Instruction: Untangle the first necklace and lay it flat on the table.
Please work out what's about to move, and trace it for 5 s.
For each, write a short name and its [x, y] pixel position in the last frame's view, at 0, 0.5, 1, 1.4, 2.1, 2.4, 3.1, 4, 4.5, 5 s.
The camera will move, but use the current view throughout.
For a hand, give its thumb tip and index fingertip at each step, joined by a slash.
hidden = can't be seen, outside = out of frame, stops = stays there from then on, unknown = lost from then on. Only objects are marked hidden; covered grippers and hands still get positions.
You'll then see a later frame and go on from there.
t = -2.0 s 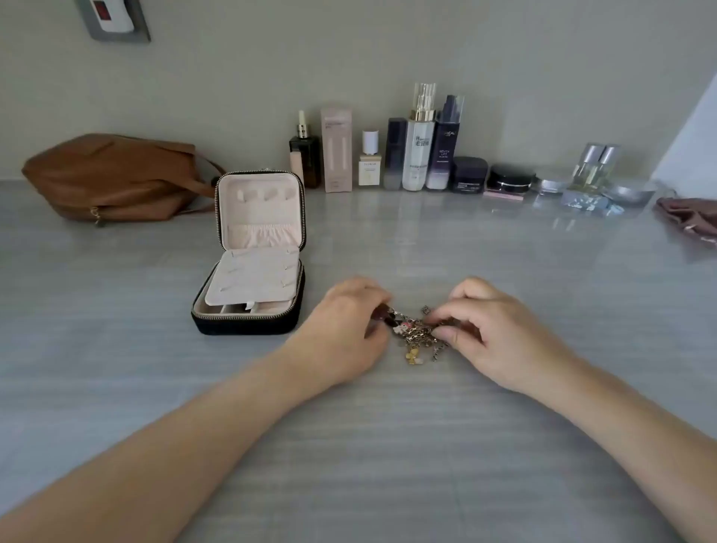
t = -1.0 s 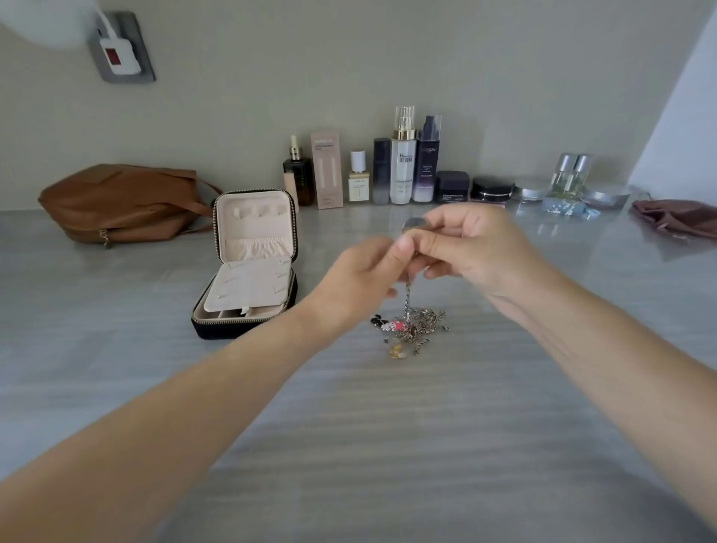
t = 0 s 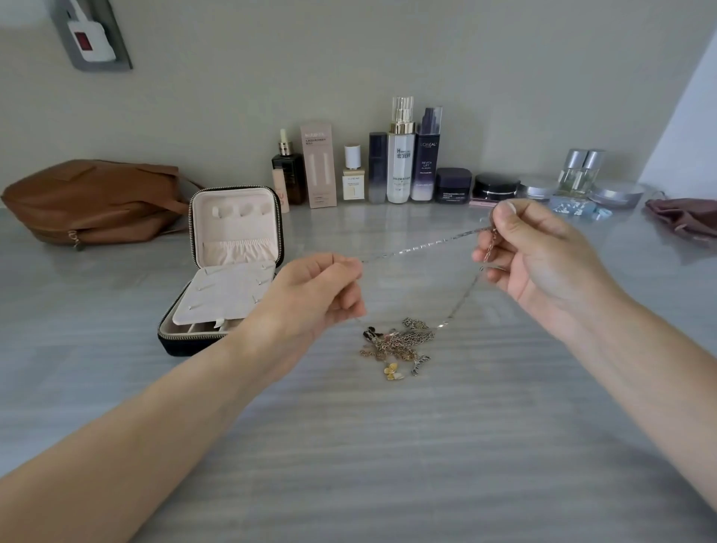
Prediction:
silver necklace with round pendant: [448, 240] [429, 265] [407, 266] [420, 250] [429, 221] [430, 227] [427, 199] [421, 251] [412, 255] [405, 286]
silver necklace with pink pendant: [403, 345] [403, 345] [403, 345] [403, 345] [403, 345] [403, 345] [386, 341] stops
tangled gold necklace with black clover pendant: [383, 346] [383, 346] [383, 346] [383, 346] [383, 346] [383, 346] [372, 324] [368, 330] stops
left hand: [359, 261]/[355, 284] [430, 312]/[421, 281] [397, 284]/[402, 301] [380, 279]/[379, 293] [355, 247]/[359, 262] [355, 242]/[349, 270] [382, 133]/[382, 157] [384, 300]/[388, 300] [361, 223]/[370, 228] [366, 282]/[370, 284]
right hand: [492, 201]/[497, 212] [466, 178]/[462, 192] [437, 218]/[431, 220] [470, 210]/[466, 210] [523, 180]/[522, 187] [537, 181]/[535, 188] [521, 196]/[520, 198] [449, 224]/[449, 233] [442, 232]/[441, 242] [419, 260]/[415, 270]

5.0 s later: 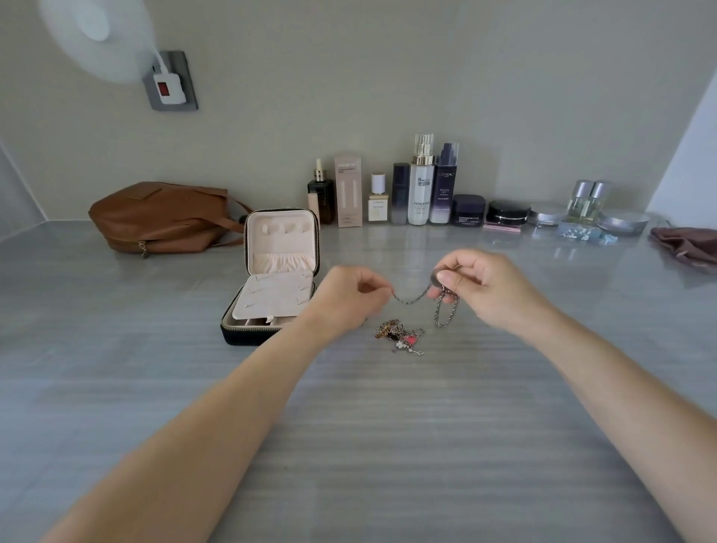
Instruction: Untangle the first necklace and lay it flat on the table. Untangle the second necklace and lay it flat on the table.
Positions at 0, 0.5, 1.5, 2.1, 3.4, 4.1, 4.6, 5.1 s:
silver necklace with round pendant: [423, 294] [436, 293] [425, 278] [437, 283] [441, 296] [450, 296] [440, 292] [440, 292]
left hand: [391, 290]/[394, 293] [418, 286]/[428, 299] [402, 267]/[408, 284] [363, 275]/[359, 289] [360, 272]/[361, 274] [393, 307]/[396, 302] [388, 315]/[397, 316] [394, 336]/[408, 329]
right hand: [436, 273]/[433, 281] [434, 265]/[430, 275] [442, 262]/[439, 272] [509, 274]/[507, 276] [523, 285]/[524, 285] [527, 283]/[525, 275] [405, 335]/[393, 333] [406, 337]/[405, 335]

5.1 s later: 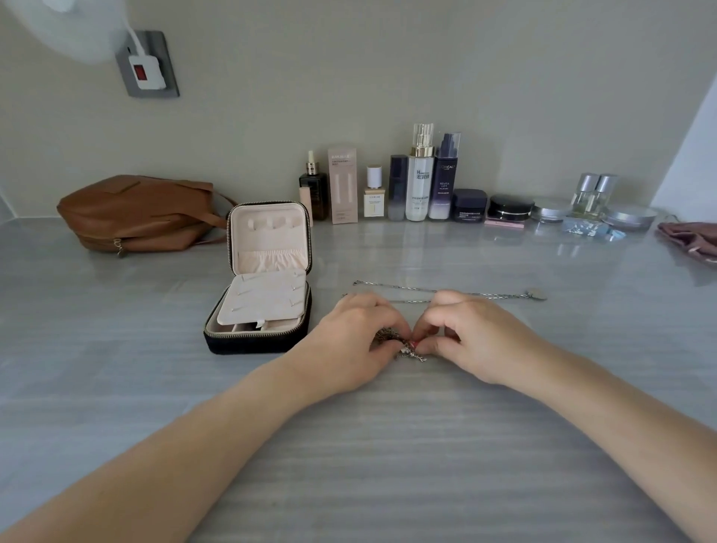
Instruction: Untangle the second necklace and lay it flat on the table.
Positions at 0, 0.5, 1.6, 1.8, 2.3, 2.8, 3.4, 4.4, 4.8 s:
silver necklace with pink pendant: [410, 348] [411, 352] [416, 315] [415, 312] [419, 301] [425, 273] [445, 256] [427, 283] [429, 269]
left hand: [396, 341]/[412, 334] [412, 354]/[401, 350] [382, 329]/[382, 318] [423, 325]/[426, 306] [379, 302]/[384, 301] [406, 308]/[410, 308] [405, 294]/[403, 312] [398, 261]/[398, 285] [387, 281]/[390, 286]
right hand: [409, 343]/[408, 340] [408, 348]/[403, 343] [428, 311]/[432, 310] [417, 306]/[412, 308] [438, 268]/[441, 272] [470, 223]/[470, 231] [540, 189]/[540, 194] [439, 264]/[439, 271] [464, 245]/[464, 255]

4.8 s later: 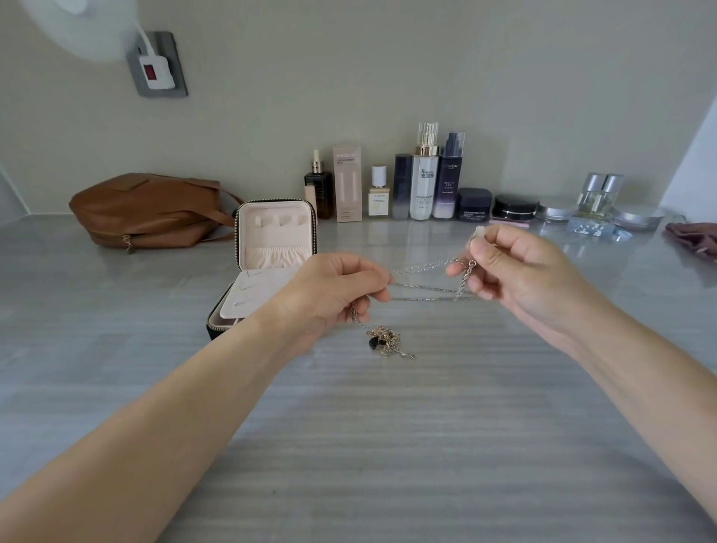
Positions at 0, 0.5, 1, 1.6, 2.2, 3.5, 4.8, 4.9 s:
silver necklace with pink pendant: [430, 266] [465, 257] [460, 247] [457, 309] [453, 311] [483, 291] [490, 269] [487, 262]
left hand: [388, 278]/[392, 282] [390, 248]/[395, 257] [383, 229]/[394, 219] [369, 298]/[379, 299] [366, 284]/[366, 289] [508, 270]/[513, 268] [475, 260]/[473, 270] [469, 256]/[456, 269]
right hand: [466, 242]/[465, 253] [535, 240]/[535, 236] [549, 241]/[557, 242] [544, 296]/[549, 294] [544, 291]/[554, 291] [510, 249]/[504, 240] [524, 241]/[516, 229] [527, 239]/[521, 227]

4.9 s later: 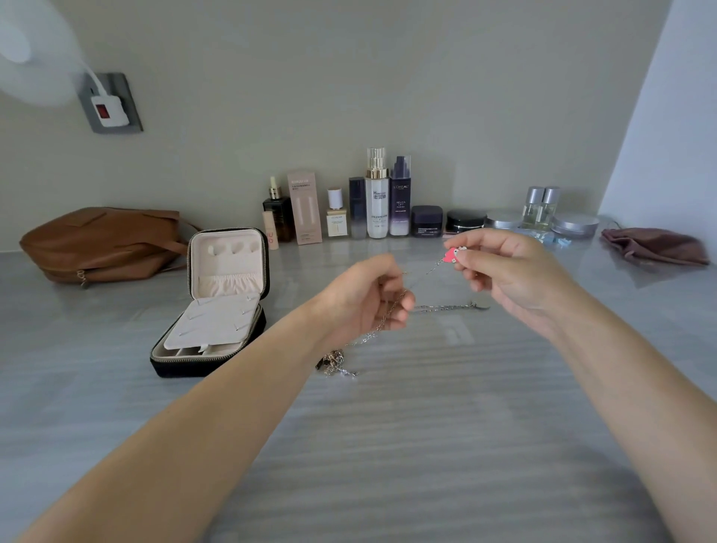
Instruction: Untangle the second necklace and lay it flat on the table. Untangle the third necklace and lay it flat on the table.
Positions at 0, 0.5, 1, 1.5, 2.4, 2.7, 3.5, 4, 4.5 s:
silver necklace with pink pendant: [417, 280] [416, 263] [403, 299] [393, 285] [414, 324] [420, 323] [413, 325] [395, 329] [395, 329]
left hand: [401, 275]/[386, 289] [352, 263]/[349, 286] [334, 294]/[324, 301] [343, 227]/[336, 241] [329, 308]/[321, 320] [333, 314]/[323, 321] [306, 322]/[304, 317] [306, 314]/[309, 313] [321, 350]/[332, 342]
right hand: [452, 256]/[443, 247] [492, 258]/[491, 256] [495, 288]/[497, 287] [504, 273]/[507, 274] [512, 314]/[523, 317] [520, 315]/[528, 312] [520, 315]/[530, 311] [467, 306]/[473, 306] [328, 366]/[336, 362]

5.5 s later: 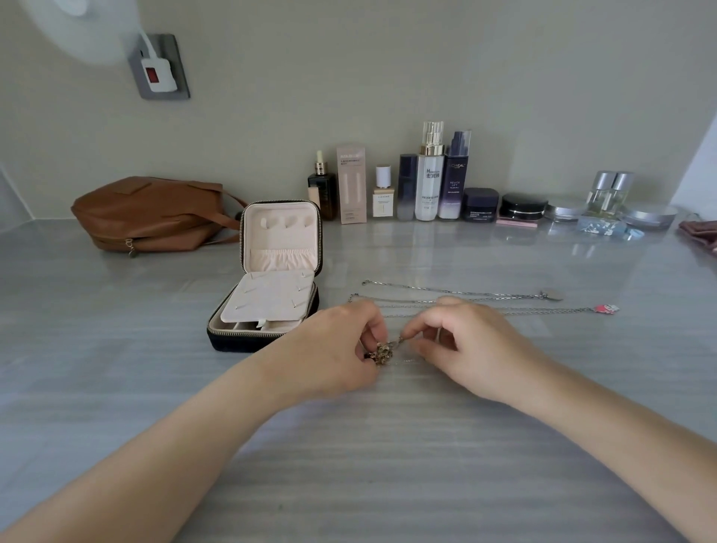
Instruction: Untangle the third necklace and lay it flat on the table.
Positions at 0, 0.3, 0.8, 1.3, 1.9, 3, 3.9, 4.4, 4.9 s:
tangled gold necklace with black clover pendant: [382, 353] [377, 362] [393, 354] [412, 341] [382, 354] [401, 357] [391, 344] [400, 349] [393, 347]
left hand: [373, 360]/[390, 339] [376, 373]/[387, 336] [363, 356]/[365, 355] [415, 350]/[415, 334] [390, 288]/[402, 306] [397, 353]/[387, 355] [360, 300]/[370, 304] [421, 310]/[428, 320] [396, 294]/[406, 308]
right hand: [405, 339]/[393, 333] [385, 357]/[380, 352] [415, 317]/[419, 329] [422, 292]/[419, 308] [418, 304]/[417, 310] [405, 358]/[414, 362] [446, 285]/[436, 297] [433, 288]/[421, 301] [445, 276]/[435, 290]

